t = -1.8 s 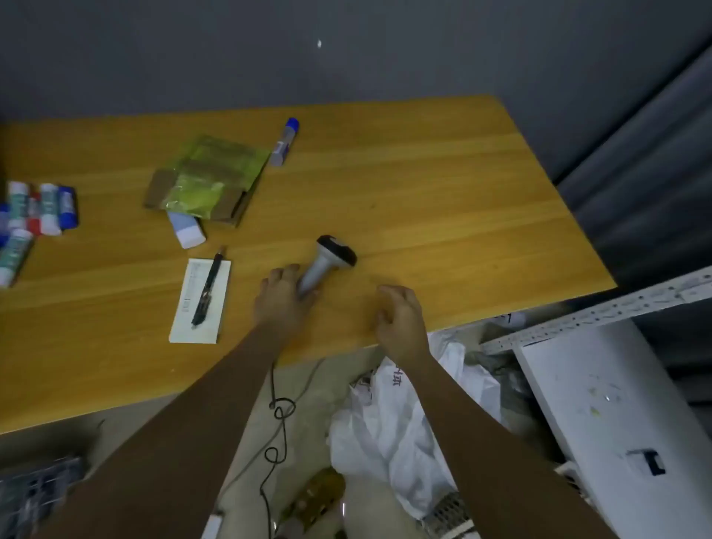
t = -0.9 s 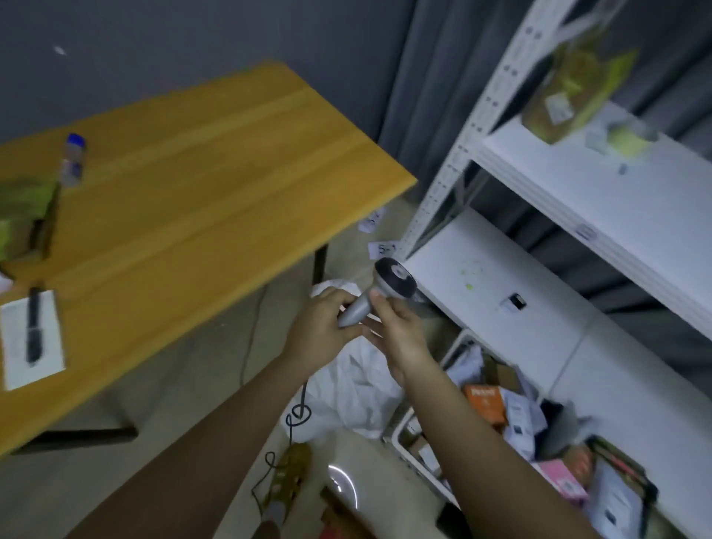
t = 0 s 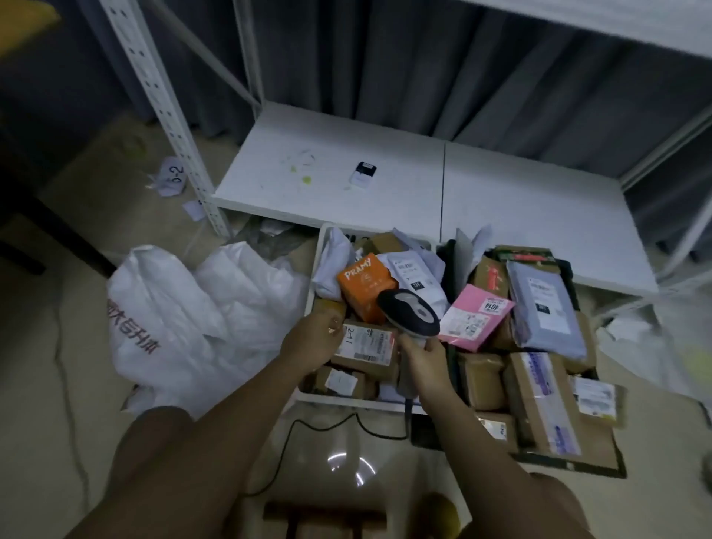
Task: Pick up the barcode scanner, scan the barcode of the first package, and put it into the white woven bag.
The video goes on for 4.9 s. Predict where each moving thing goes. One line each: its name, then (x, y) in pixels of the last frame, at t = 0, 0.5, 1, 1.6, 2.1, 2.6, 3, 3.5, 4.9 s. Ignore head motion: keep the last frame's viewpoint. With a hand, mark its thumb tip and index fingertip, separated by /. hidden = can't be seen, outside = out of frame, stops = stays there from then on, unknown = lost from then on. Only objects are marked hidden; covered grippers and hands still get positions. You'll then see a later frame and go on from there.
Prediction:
gray and black barcode scanner: (409, 328) (412, 348) (409, 356) (440, 353) (419, 347) (313, 310) (308, 349) (323, 385) (236, 321)
flat cardboard box marked 2-1: (365, 347) (365, 347) (365, 346) (378, 331) (331, 358) (262, 359) (249, 335) (258, 335) (194, 334)
left hand: (341, 327)/(342, 324) (347, 377)/(341, 359) (352, 353)/(342, 340) (351, 335)/(334, 326) (291, 390)/(285, 350) (241, 378)/(227, 338) (248, 355)/(223, 322) (257, 351)/(239, 322) (180, 348)/(172, 341)
right hand: (398, 335)/(407, 324) (397, 353)/(408, 340) (390, 362)/(411, 350) (415, 353)/(439, 342) (382, 348)/(417, 328) (283, 321)/(304, 298) (291, 362)/(295, 352) (298, 390)/(311, 406) (210, 336)/(214, 327)

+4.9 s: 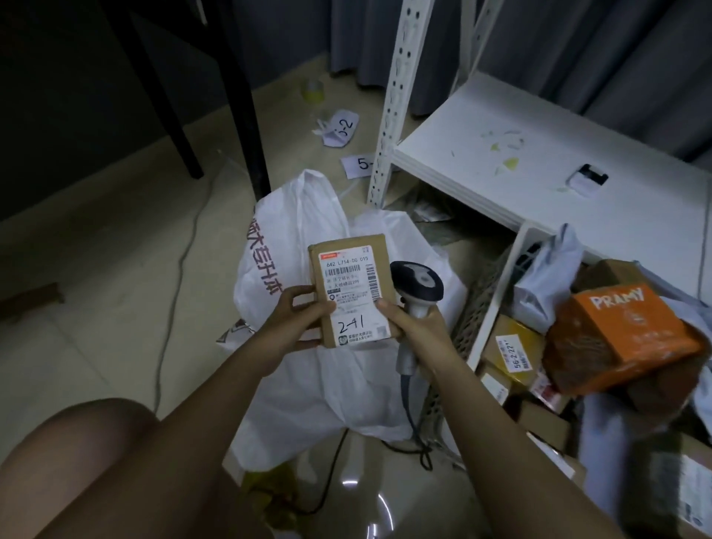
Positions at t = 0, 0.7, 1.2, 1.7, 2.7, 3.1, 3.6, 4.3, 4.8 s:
gray and black barcode scanner: (416, 298) (448, 307) (385, 281) (421, 310) (459, 302) (407, 259) (470, 218) (541, 91) (463, 239)
white woven bag: (328, 322) (325, 301) (315, 304) (328, 324) (337, 306) (344, 314) (340, 317) (323, 290) (328, 323)
flat cardboard box marked 2-1: (354, 291) (387, 302) (340, 295) (290, 317) stops
left hand: (332, 302)/(319, 289) (321, 308)/(299, 305) (251, 311)/(243, 318) (242, 344)/(235, 343) (383, 307)/(387, 295) (362, 259)/(372, 249) (284, 294)/(282, 292) (133, 158)/(135, 139) (227, 252)/(196, 211)
right hand: (376, 303)/(380, 294) (409, 306)/(418, 290) (348, 294)/(378, 284) (401, 319)/(408, 316) (437, 309)/(442, 303) (375, 276)/(399, 257) (434, 235)/(455, 221) (494, 128)/(529, 106) (443, 258)/(457, 251)

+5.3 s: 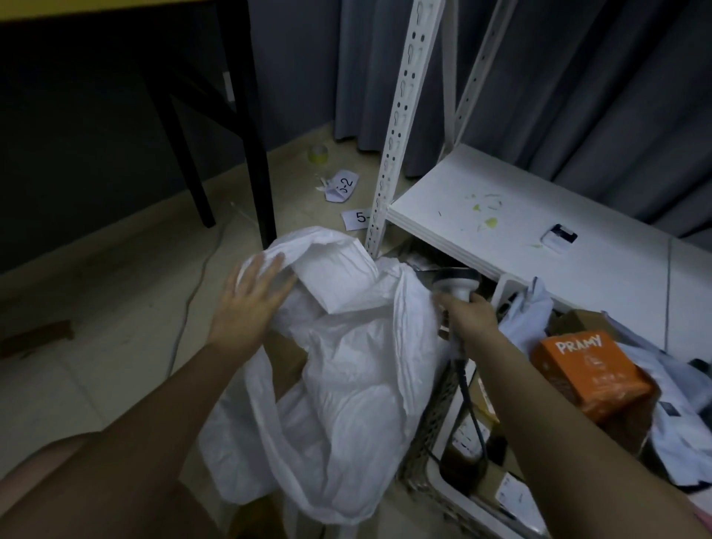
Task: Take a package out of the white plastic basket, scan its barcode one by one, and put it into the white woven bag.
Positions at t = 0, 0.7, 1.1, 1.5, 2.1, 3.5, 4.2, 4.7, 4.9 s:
gray and black barcode scanner: (457, 289) (645, 454) outside outside (593, 442) (512, 478) (488, 427) (601, 457) (701, 475)
small cardboard box with white label: (514, 497) (514, 497) (533, 511) (561, 459) (473, 448) (408, 370) (335, 307) hidden hidden
left hand: (257, 309)/(285, 269) (408, 389)/(419, 358) outside/(531, 489) (542, 451)/(535, 427) (444, 428)/(427, 379) (384, 373)/(364, 340) (333, 341)/(325, 311) (461, 383)/(459, 354) (578, 391)/(552, 347)
right hand: (436, 294)/(445, 296) (599, 440)/(600, 447) outside (681, 491)/(682, 475) (546, 446)/(548, 408) (486, 506)/(495, 480) (454, 437)/(467, 446) (557, 454)/(569, 461) (647, 455)/(662, 459)

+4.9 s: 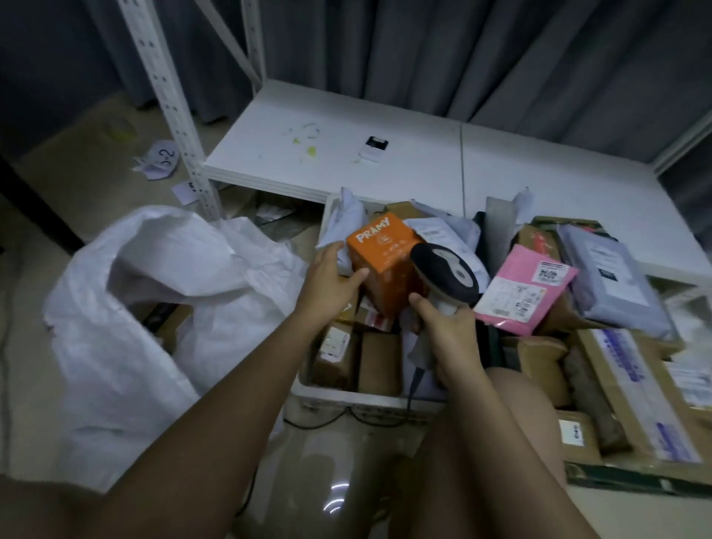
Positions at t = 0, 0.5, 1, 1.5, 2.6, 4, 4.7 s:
gray and black barcode scanner: (444, 289) (455, 280) (416, 300) (384, 318) (361, 312) (286, 295) (250, 286)
orange PRAMY box: (386, 260) (379, 264) (319, 322) (305, 328) (296, 349) (171, 259) (134, 311)
left hand: (367, 267)/(345, 240) (395, 278)/(352, 219) (299, 387)/(258, 302) (265, 357)/(245, 329) (266, 328)/(243, 294) (176, 290)/(141, 245) (133, 331)/(97, 288)
right hand: (412, 292)/(423, 290) (426, 281)/(432, 288) (380, 312)/(401, 298) (351, 340)/(374, 322) (328, 320)/(346, 302) (254, 306)/(268, 313) (224, 295)/(235, 299)

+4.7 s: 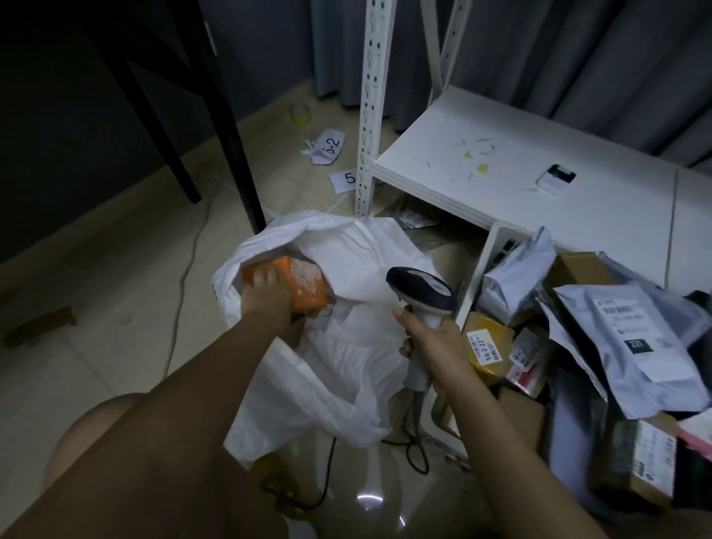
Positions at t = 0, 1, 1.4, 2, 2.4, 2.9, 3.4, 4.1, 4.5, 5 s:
gray and black barcode scanner: (423, 308) (404, 311) (395, 308) (395, 288) (527, 355) outside outside outside (626, 326) (536, 377)
orange PRAMY box: (289, 284) (278, 303) (280, 302) (285, 300) (267, 300) stops
gray mailer labeled 231: (632, 345) (632, 345) (632, 345) (632, 345) (632, 345) (632, 345) (614, 336) (562, 328) (437, 294) (399, 261)
left hand: (294, 308)/(278, 261) (268, 332)/(251, 299) (278, 326)/(259, 289) (274, 310)/(264, 303) (382, 310)/(386, 295) (603, 337)/(588, 322) (617, 319)/(586, 301) (570, 292)/(555, 277) (440, 296)/(415, 257) (398, 273)/(372, 242)
right hand: (396, 310)/(403, 316) (377, 317)/(384, 323) (368, 313)/(377, 316) (372, 293)/(381, 289) (493, 355)/(498, 358) outside outside (655, 347)/(695, 344) (588, 323)/(604, 306) (462, 389)/(494, 417)

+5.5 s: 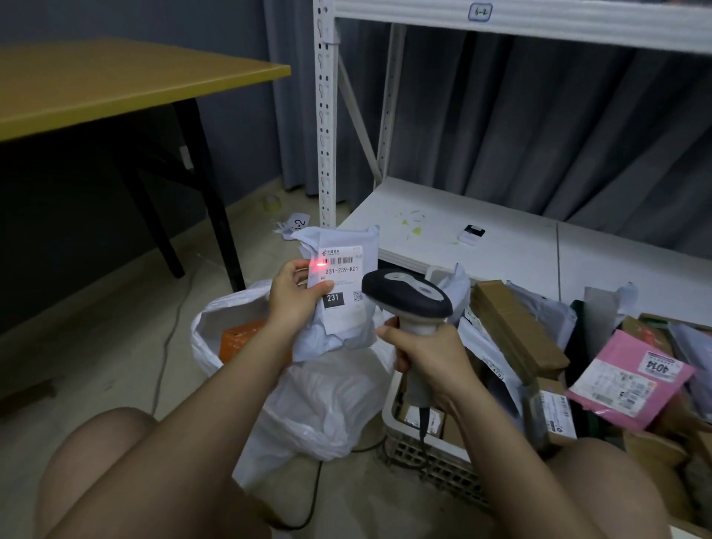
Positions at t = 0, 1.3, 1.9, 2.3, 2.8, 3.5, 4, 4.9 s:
gray and black barcode scanner: (412, 311) (372, 296) (362, 214) (375, 240) (519, 332) (562, 330) (561, 310) (455, 285)
white woven bag: (295, 383) (294, 370) (274, 347) (285, 345) (260, 341) stops
gray mailer labeled 231: (337, 287) (293, 327) (288, 304) (285, 314) (285, 314) (285, 314) (285, 314) hidden
flat white mailer with printed labels: (489, 356) (489, 356) (489, 356) (489, 356) (489, 356) (483, 350) (471, 309) (385, 349)
left hand: (330, 282)/(312, 264) (277, 318)/(280, 313) (285, 314)/(291, 292) (301, 316)/(306, 310) (408, 315)/(413, 304) (475, 342)/(457, 336) (495, 281)/(483, 281) (356, 288)/(349, 307)
right hand: (379, 330)/(388, 333) (356, 315)/(369, 309) (336, 226)/(347, 221) (349, 247)/(360, 247) (482, 336)/(491, 335) (531, 330)/(542, 330) (526, 299)/(528, 300) (409, 318)/(424, 302)

